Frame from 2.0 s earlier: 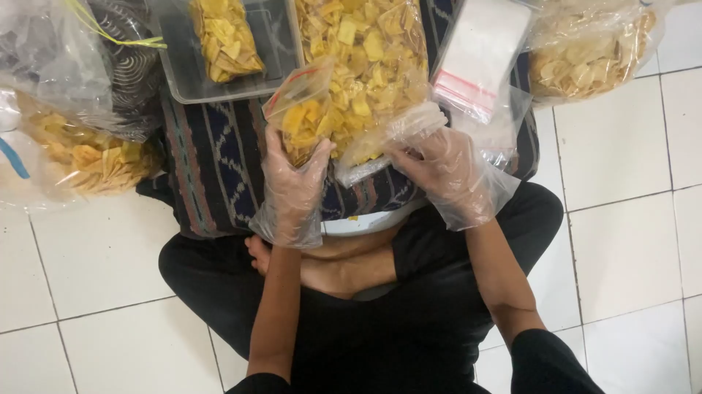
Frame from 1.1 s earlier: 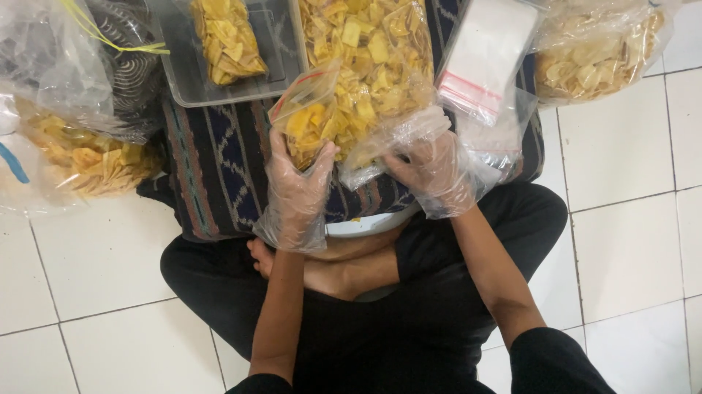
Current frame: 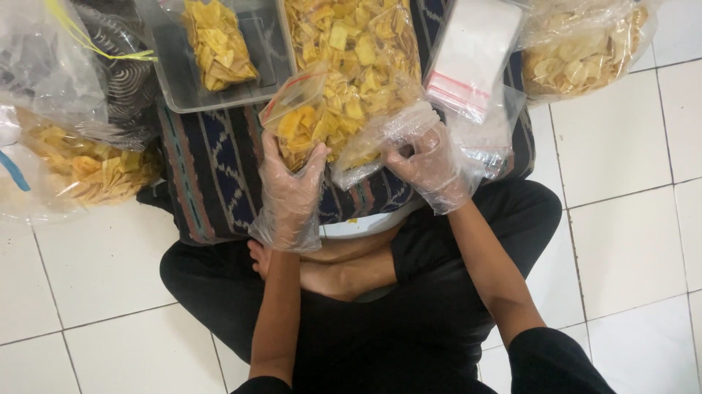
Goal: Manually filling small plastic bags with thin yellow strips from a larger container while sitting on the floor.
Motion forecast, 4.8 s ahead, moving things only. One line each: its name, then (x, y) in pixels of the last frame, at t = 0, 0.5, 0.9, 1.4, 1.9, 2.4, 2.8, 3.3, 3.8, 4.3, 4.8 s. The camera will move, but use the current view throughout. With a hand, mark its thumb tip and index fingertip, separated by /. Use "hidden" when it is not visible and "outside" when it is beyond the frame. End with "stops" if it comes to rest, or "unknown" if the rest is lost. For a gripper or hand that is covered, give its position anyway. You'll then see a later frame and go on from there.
small clear zip bag of yellow chips: (297, 120) (297, 121) (301, 123) (302, 122) (303, 123) (309, 131) (321, 144) (337, 143) (338, 147) stops
left hand: (329, 146)/(287, 118) (329, 147)/(286, 119) (328, 147)/(286, 119) (331, 145)/(284, 119) (327, 142)/(284, 115) (332, 154)/(292, 119) (338, 167)/(305, 113) (345, 166)/(310, 115) (356, 172)/(315, 119) (361, 173)/(318, 119) (361, 173)/(321, 122)
right hand: (382, 140)/(391, 140) (374, 134)/(388, 132) (361, 157)/(383, 139) (363, 146)/(384, 136) (371, 142)/(382, 133) (382, 168)/(402, 174) (416, 137)/(438, 135) (389, 142)/(390, 141) (378, 147)/(380, 142) (362, 151)/(364, 148) (356, 148)/(367, 158)

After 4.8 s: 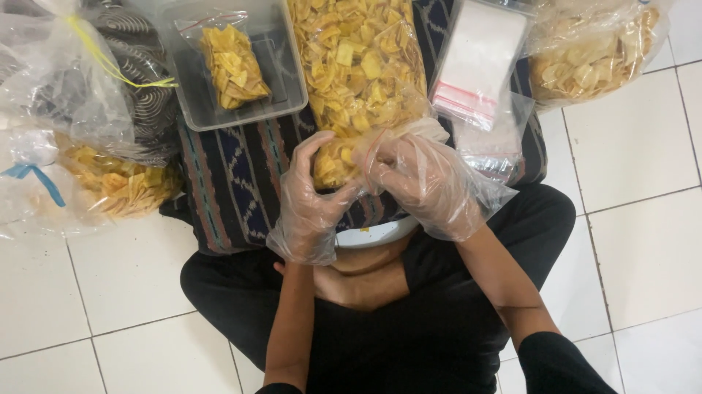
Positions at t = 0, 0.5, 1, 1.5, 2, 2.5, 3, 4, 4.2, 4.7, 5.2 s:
small clear zip bag of yellow chips: (342, 161) (343, 162) (346, 165) (349, 165) (357, 164) (349, 167) (338, 171) stops
left hand: (367, 182)/(328, 134) (367, 182)/(328, 132) (367, 182)/(341, 142) (373, 181)/(340, 136) (371, 180)/(336, 136) (372, 182)/(337, 135) (368, 180)/(335, 140) (368, 175)/(330, 136) (365, 179)/(333, 141) (359, 176)/(331, 145) (359, 173)/(327, 144)
right hand: (361, 158)/(372, 167) (375, 143)/(389, 151) (373, 147)/(372, 147) (410, 148)/(409, 148) (381, 138)/(380, 142) (417, 159)/(413, 168) (348, 171)/(363, 176) (354, 167)/(374, 168) (351, 170)/(369, 169) (355, 174)/(373, 173) (358, 172)/(369, 170)

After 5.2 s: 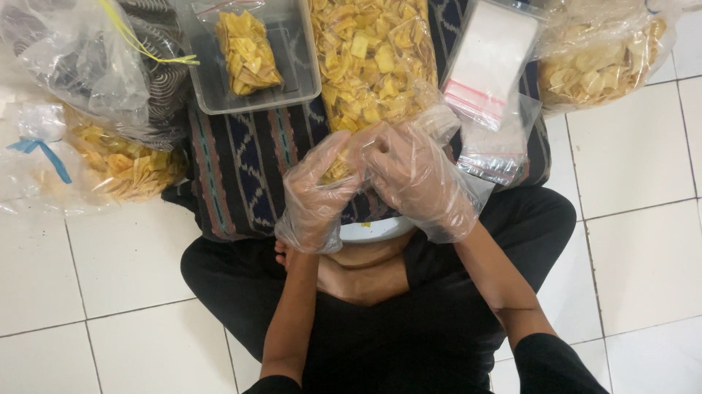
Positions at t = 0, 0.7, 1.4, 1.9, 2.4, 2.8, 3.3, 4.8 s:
small clear zip bag of yellow chips: (344, 164) (346, 163) (343, 161) (349, 161) (354, 153) (366, 150) (332, 154) (345, 152)
left hand: (367, 162)/(338, 131) (370, 173)/(343, 133) (366, 165)/(342, 132) (372, 168)/(347, 127) (371, 167)/(341, 122) (373, 172)/(344, 120) (368, 159)/(337, 121) (358, 151)/(334, 123)
right hand: (366, 162)/(377, 160) (373, 159)/(382, 154) (363, 153)/(374, 157) (368, 157)/(386, 157) (396, 153)/(385, 144) (403, 150)/(411, 148) (394, 184)/(404, 180) (368, 125)/(376, 84)

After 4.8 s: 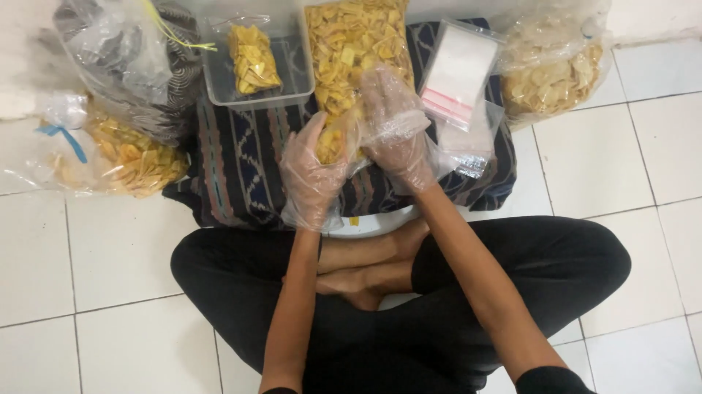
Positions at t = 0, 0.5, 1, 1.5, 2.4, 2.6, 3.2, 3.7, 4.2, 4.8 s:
small clear zip bag of yellow chips: (335, 140) (332, 130) (328, 117) (327, 128) (315, 139) (329, 149) (337, 148) (339, 145) (342, 137) (325, 137)
left hand: (346, 140)/(326, 114) (359, 142)/(327, 102) (357, 129)/(320, 97) (369, 138)/(320, 106) (337, 145)/(294, 109) (361, 158)/(319, 123) (367, 152)/(340, 128) (371, 148)/(340, 123) (375, 142)/(334, 107) (349, 142)/(316, 113)
right hand: (355, 118)/(361, 82) (336, 106)/(346, 65) (332, 111)/(352, 60) (340, 100)/(355, 70) (386, 171)/(383, 149) (402, 165)/(392, 147) (353, 176)/(342, 152) (374, 152)/(370, 152) (395, 151)/(405, 158) (378, 151)/(405, 158)

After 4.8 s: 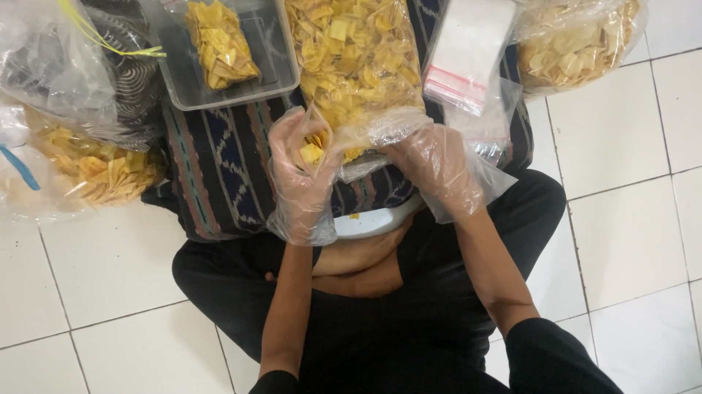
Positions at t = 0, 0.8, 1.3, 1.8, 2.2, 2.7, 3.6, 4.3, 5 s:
right hand: (378, 146)/(409, 153) (374, 152)/(397, 153) (373, 149)/(394, 153) (377, 150)/(396, 154) (378, 151)/(395, 156) (377, 151)/(394, 157) (382, 153)/(396, 161) stops

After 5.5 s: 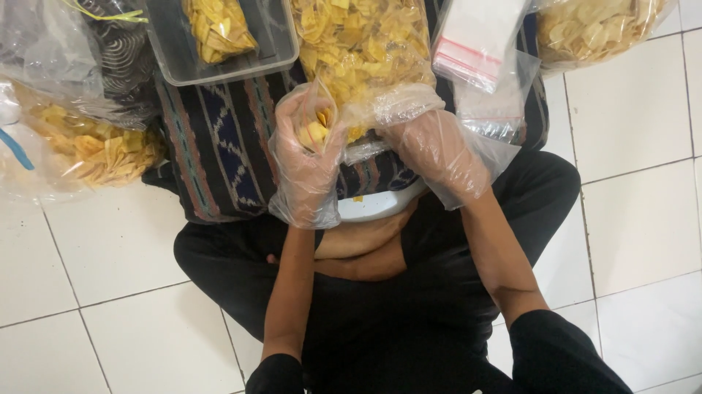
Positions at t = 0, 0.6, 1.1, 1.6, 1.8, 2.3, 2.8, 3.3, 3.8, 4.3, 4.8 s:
right hand: (391, 128)/(402, 143) (389, 123)/(401, 138) (385, 115)/(400, 132) (380, 113)/(399, 131) (378, 110)/(399, 128) (380, 107)/(404, 128) (375, 104)/(402, 126) (377, 106)/(406, 129) (381, 103)/(414, 128) (375, 109)/(409, 134) (370, 111)/(399, 131)

